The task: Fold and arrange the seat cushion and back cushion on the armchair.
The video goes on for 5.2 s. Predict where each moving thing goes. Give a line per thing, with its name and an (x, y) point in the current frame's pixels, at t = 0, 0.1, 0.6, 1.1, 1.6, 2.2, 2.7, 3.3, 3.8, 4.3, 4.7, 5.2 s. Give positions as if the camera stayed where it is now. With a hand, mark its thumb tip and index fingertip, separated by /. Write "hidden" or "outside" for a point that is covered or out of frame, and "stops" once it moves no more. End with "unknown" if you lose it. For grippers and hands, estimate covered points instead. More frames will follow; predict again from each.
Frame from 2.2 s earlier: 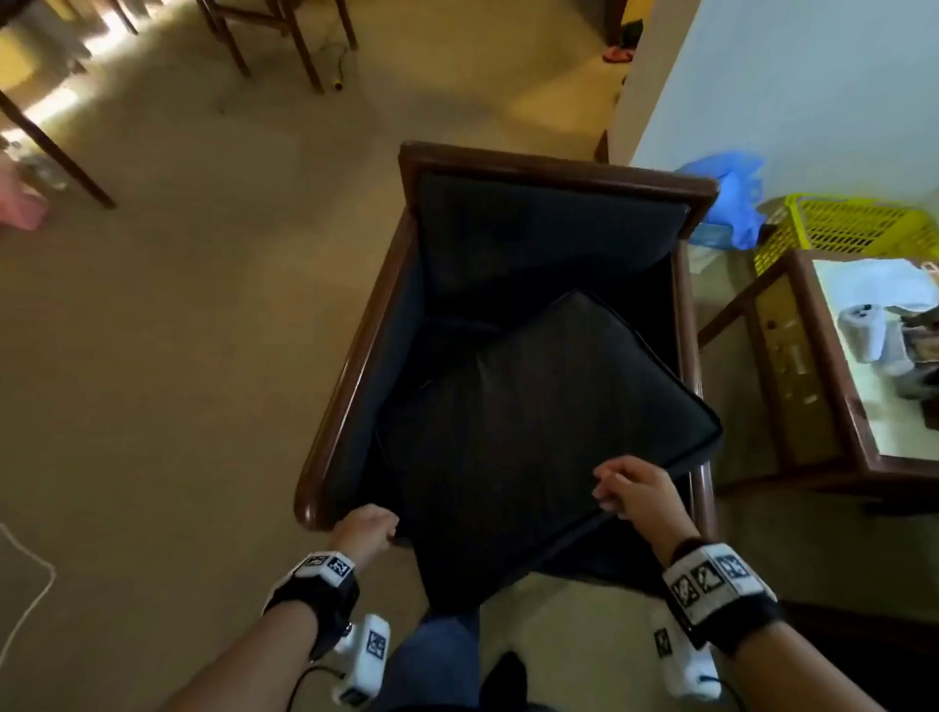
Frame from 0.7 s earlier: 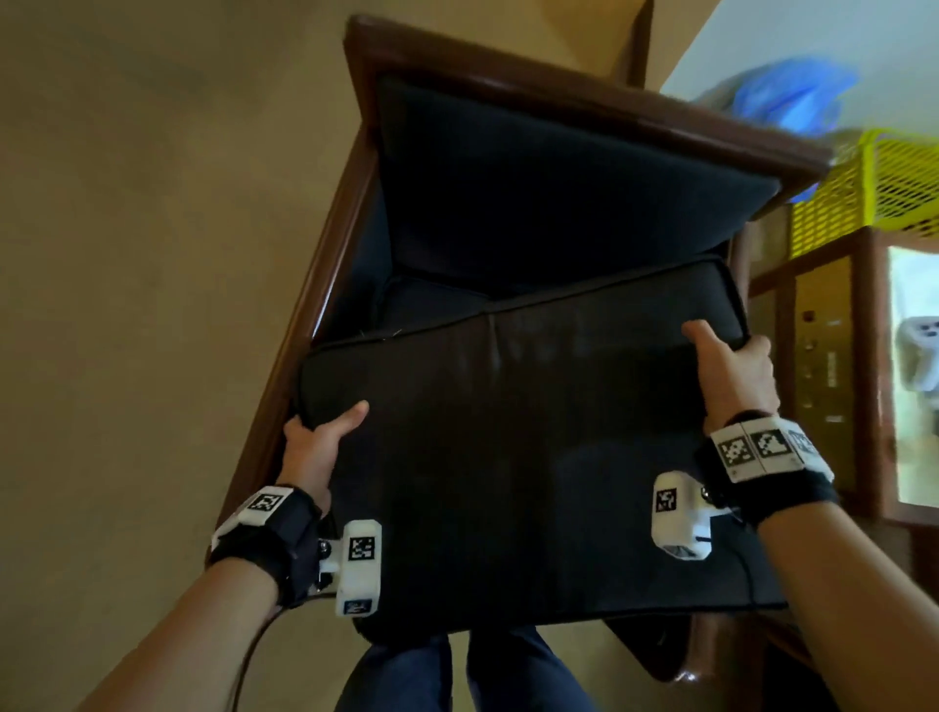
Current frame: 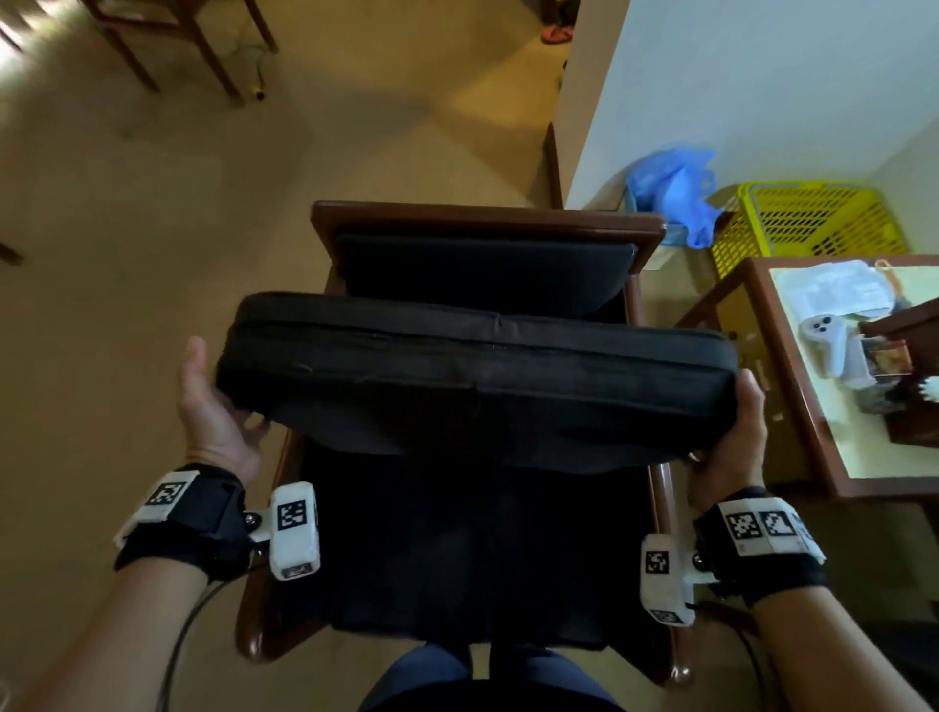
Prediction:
dark grey cushion: (477, 382) (479, 411) (469, 443) (458, 477) (405, 505) (449, 417) (429, 435) (425, 490) (516, 437) (567, 447) (565, 445) (549, 457)
left hand: (203, 342)/(241, 344) (262, 372)/(289, 381) (314, 419)/(290, 425) (304, 455)/(282, 453) (323, 552)/(291, 430) (359, 444)/(342, 288) (391, 447)/(406, 362) (279, 521)/(287, 413) (473, 384)/(477, 334) (596, 444)/(590, 334) (548, 479)/(515, 336) (445, 493)/(434, 389)
right hand: (738, 373)/(693, 375) (694, 389)/(673, 405) (534, 392)/(579, 363) (370, 515)/(373, 432) (421, 493)/(424, 441) (600, 462)/(618, 344) (539, 451)/(558, 342) (453, 503)/(452, 417) (649, 465)/(649, 352) (577, 458)/(589, 343) (626, 473)/(649, 329) (580, 484)/(577, 342)

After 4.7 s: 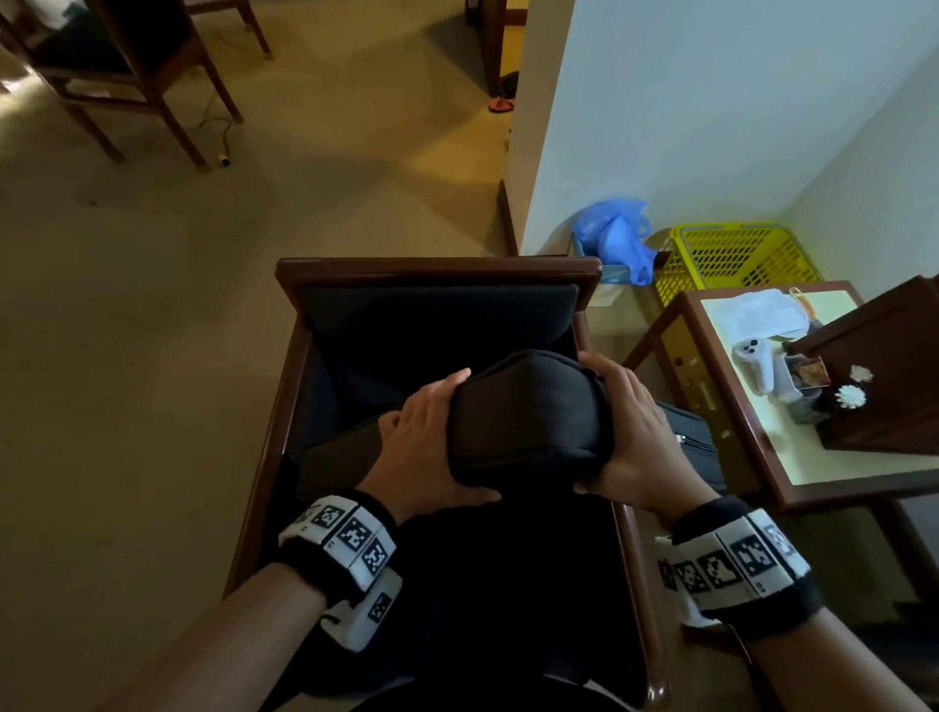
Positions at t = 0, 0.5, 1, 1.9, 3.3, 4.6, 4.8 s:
dark grey cushion: (514, 462) (503, 477) (502, 456) (452, 496) (441, 412) (434, 344) (434, 344)
left hand: (503, 497)/(466, 370) (413, 526)/(399, 426) (409, 465)/(403, 401) (324, 440)/(320, 449) (300, 389)/(300, 404) unknown
right hand: (568, 483)/(579, 355) (528, 497)/(515, 369) (649, 454)/(656, 361) (599, 503)/(607, 472) (572, 376)/(587, 383) unknown

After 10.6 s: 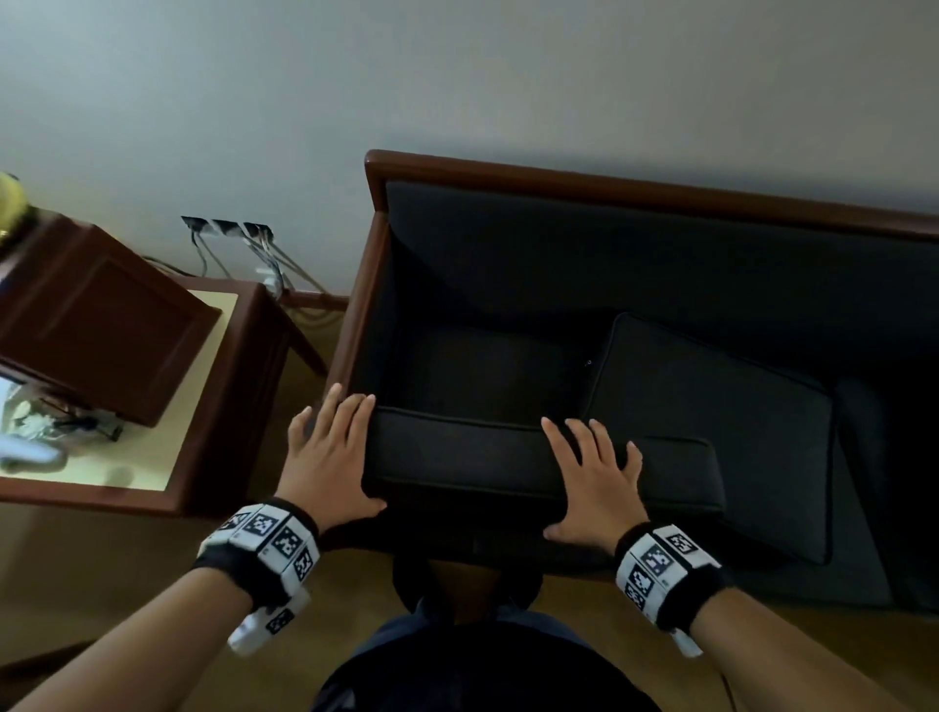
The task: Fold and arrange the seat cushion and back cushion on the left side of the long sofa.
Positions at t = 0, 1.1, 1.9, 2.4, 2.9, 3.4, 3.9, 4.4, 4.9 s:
dark grey cushion: (514, 477) (530, 316) (502, 286) (497, 269) (475, 270) stops
left hand: (387, 508)/(367, 398) (393, 291)/(404, 209) (409, 249)/(369, 218) (419, 216)/(377, 194) unknown
right hand: (541, 529)/(551, 415) (613, 313)/(614, 245) (557, 267)/(582, 199) (587, 219)/(605, 183) unknown

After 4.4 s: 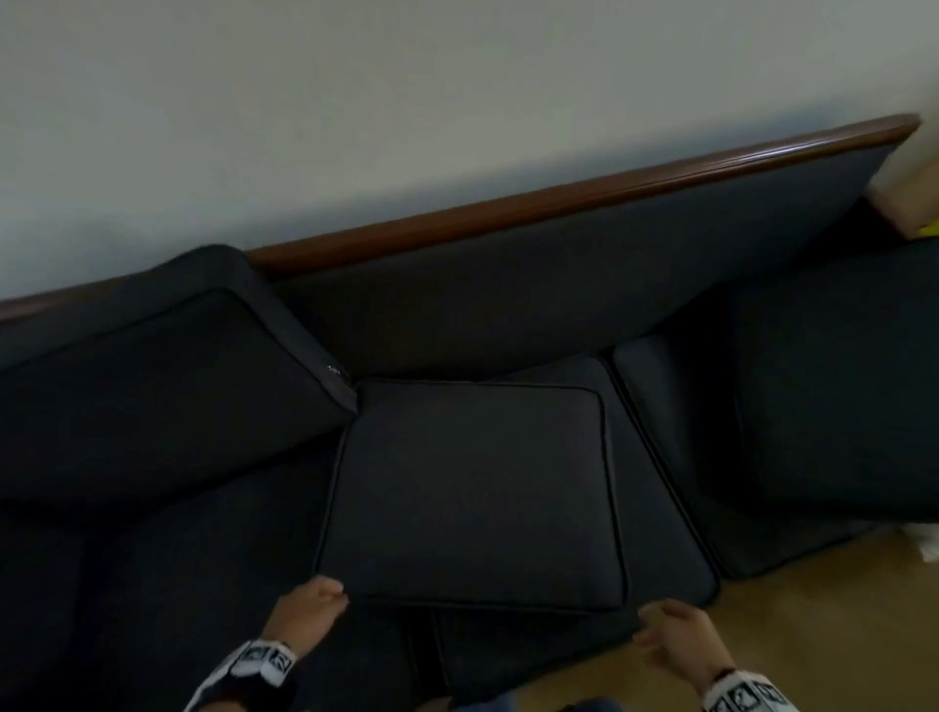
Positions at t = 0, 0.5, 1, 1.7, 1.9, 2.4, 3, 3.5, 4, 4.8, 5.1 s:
dark grey cushion: (472, 496) (478, 487) (492, 500) (547, 371) (534, 317) (512, 304) (523, 300) (542, 366) (516, 355) (529, 378) (531, 397)

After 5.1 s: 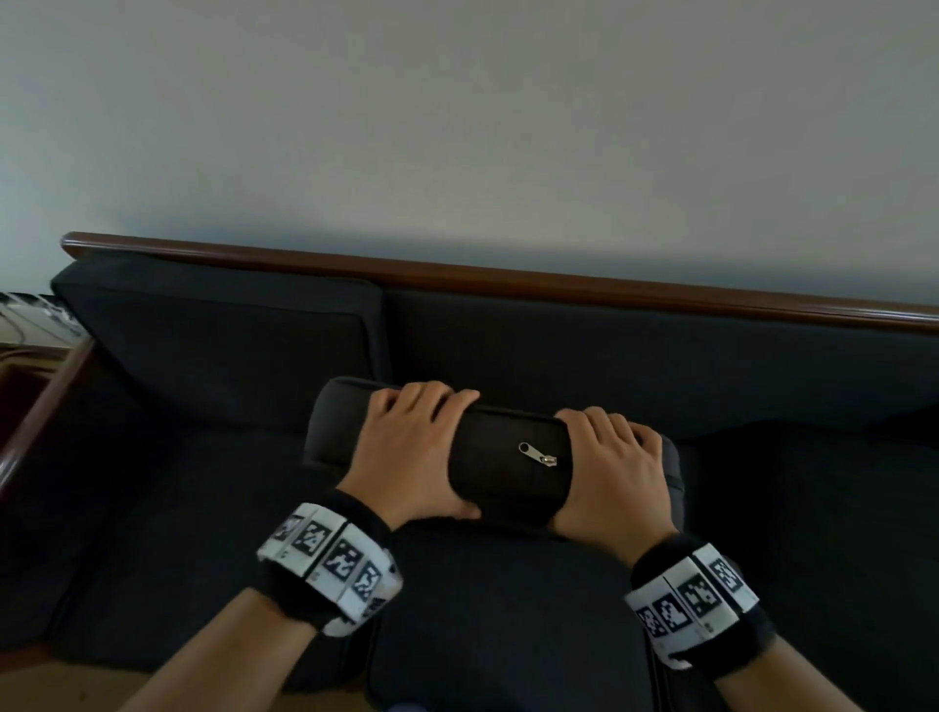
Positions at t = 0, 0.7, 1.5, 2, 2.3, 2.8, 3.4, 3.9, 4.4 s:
dark grey cushion: (496, 462) (609, 516) (531, 506) (474, 518) (470, 555) (541, 485) (561, 392) (545, 380) (533, 385)
left hand: (485, 507)/(477, 390) (564, 551)/(550, 409) (511, 528)/(515, 463) (387, 475)/(380, 473) (317, 512)/(277, 517) (388, 438)/(359, 426) (462, 374)/(443, 352) (478, 384)/(465, 342) unknown
right hand: (541, 513)/(557, 422) (584, 553)/(612, 428) (659, 575)/(697, 474) (649, 465)/(644, 487) (615, 530)/(626, 551) (698, 471)/(703, 479) (678, 412)/(710, 399) (660, 387)/(692, 364) unknown

